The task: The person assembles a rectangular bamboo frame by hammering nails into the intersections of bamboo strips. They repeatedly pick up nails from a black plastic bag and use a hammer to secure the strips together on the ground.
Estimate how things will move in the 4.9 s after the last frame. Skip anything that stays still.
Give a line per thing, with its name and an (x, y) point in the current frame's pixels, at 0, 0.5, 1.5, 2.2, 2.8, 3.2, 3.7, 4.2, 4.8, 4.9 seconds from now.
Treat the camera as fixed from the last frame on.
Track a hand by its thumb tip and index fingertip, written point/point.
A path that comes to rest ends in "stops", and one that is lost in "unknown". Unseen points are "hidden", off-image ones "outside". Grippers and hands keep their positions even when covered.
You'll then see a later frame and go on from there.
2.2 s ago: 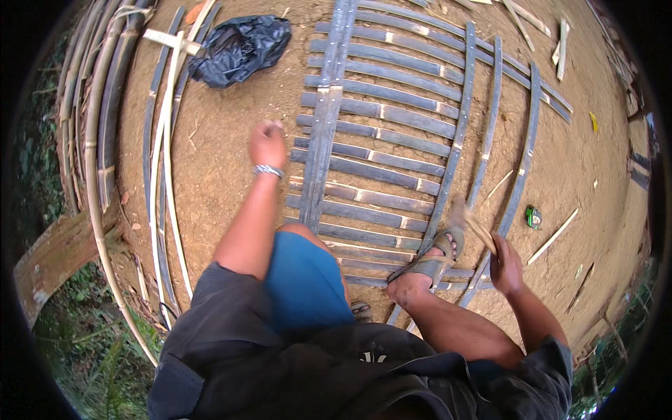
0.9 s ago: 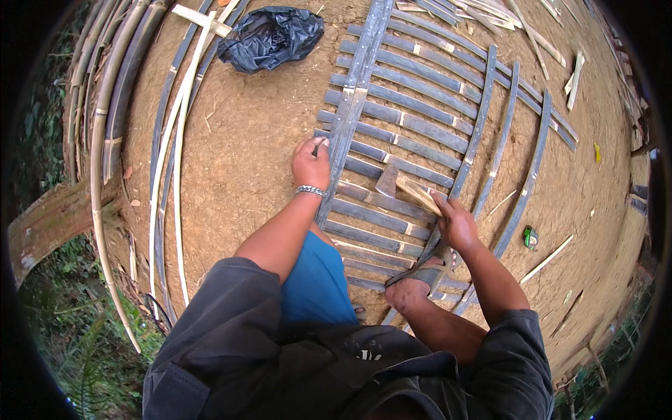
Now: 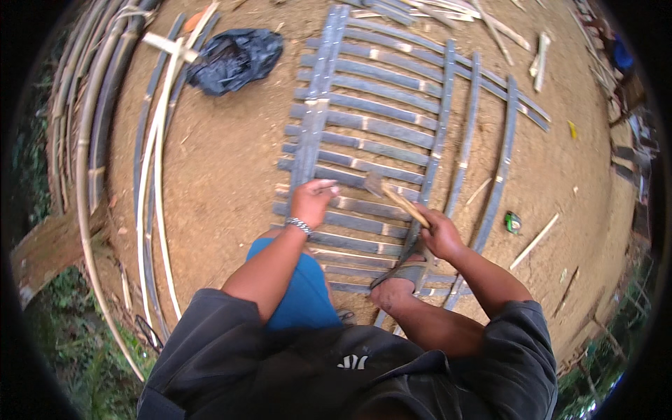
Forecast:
wooden-handled hatchet: (397, 198) (396, 193) (376, 186) (352, 173) (354, 175) (357, 173) (358, 173) (372, 166) (397, 170) (390, 173)
small metal nail: (327, 189) (304, 172) (311, 159) (317, 157) (319, 157) (321, 156) (321, 155) hidden hidden hidden
left hand: (337, 187)/(335, 180) (310, 166)/(307, 163) (315, 159)/(309, 158) (317, 163)/(312, 155) (319, 165)/(314, 155) (319, 163)/(314, 155) (319, 163)/(315, 155) (312, 158)/(303, 151) (298, 155)/(286, 148) (298, 156)/(286, 148)
right hand: (427, 230)/(417, 204) (419, 228)/(412, 199) (395, 221)/(390, 193) (377, 201)/(372, 180) (381, 203)/(372, 178) (384, 201)/(374, 177) (382, 199)/(374, 177) (387, 195)/(384, 173) (406, 207)/(407, 185) (401, 209)/(400, 186)

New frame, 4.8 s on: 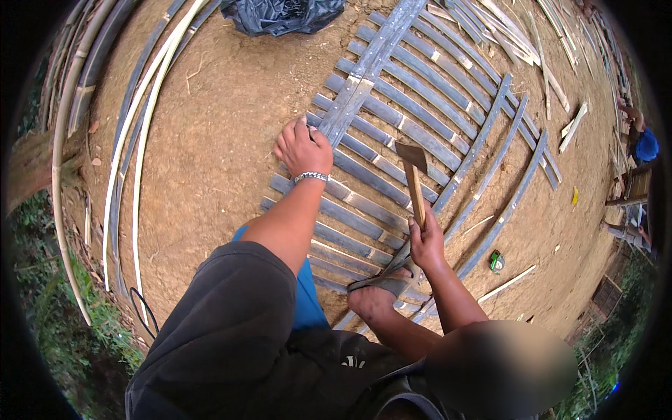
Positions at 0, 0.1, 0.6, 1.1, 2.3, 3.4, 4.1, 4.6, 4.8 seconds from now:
wooden-handled hatchet: (414, 181) (405, 182) (367, 164) (396, 163) (380, 138) (374, 147) (373, 159) (388, 152) (410, 179)
left hand: (314, 130)/(303, 118) (314, 131)/(303, 119) (317, 135)/(304, 118) (318, 134)/(306, 117) (338, 145)/(328, 121) (338, 147)/(328, 127) (321, 138)/(312, 117) stops
right hand: (411, 221)/(418, 199) (405, 221)/(412, 198) (382, 202)/(384, 175) (388, 202)/(392, 174) (401, 183)/(399, 170) (396, 189)/(394, 178) (403, 193)/(398, 167) (405, 189)/(403, 162) (401, 195)/(402, 171)

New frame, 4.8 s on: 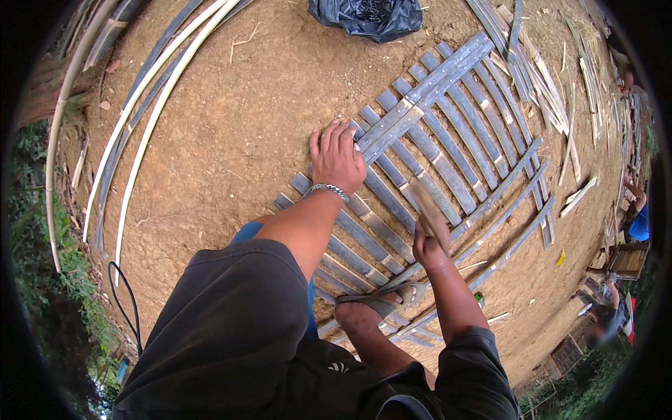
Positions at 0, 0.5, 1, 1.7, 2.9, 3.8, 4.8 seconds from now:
wooden-handled hatchet: (428, 212) (393, 184) (396, 182) (446, 252) (424, 240) (405, 226) (383, 182)
small metal nail: hidden hidden hidden hidden hidden (347, 133) (356, 144)
left hand: (353, 150)/(350, 128) (352, 150)/(350, 130) (351, 148)/(349, 130) (365, 1)/outside (355, 71)/(353, 60) (354, 134)/(349, 130) (358, 145)/(357, 143)
right hand: (414, 224)/(423, 203) (410, 221)/(415, 198) (407, 219)/(411, 197) (437, 290)/(448, 275) (409, 285)/(418, 267) (390, 276)/(401, 257) (385, 224)/(396, 199)

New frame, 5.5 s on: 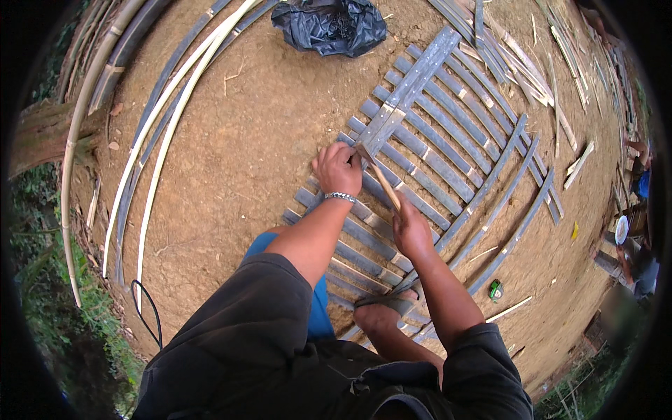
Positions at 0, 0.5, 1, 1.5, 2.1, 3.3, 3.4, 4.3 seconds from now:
wooden-handled hatchet: (382, 181) (389, 181) (405, 191) (387, 175) (384, 174) (509, 292) (488, 339) outside
left hand: (356, 154)/(353, 152) (358, 154)/(353, 154) (322, 141)/(308, 135) (329, 142)/(314, 135) unknown
right hand: (395, 216)/(397, 190) (395, 214)/(400, 192) (405, 232)/(412, 210) (399, 213)/(403, 190) (399, 212)/(401, 188) (493, 322)/(504, 311) (473, 365)/(481, 357) outside

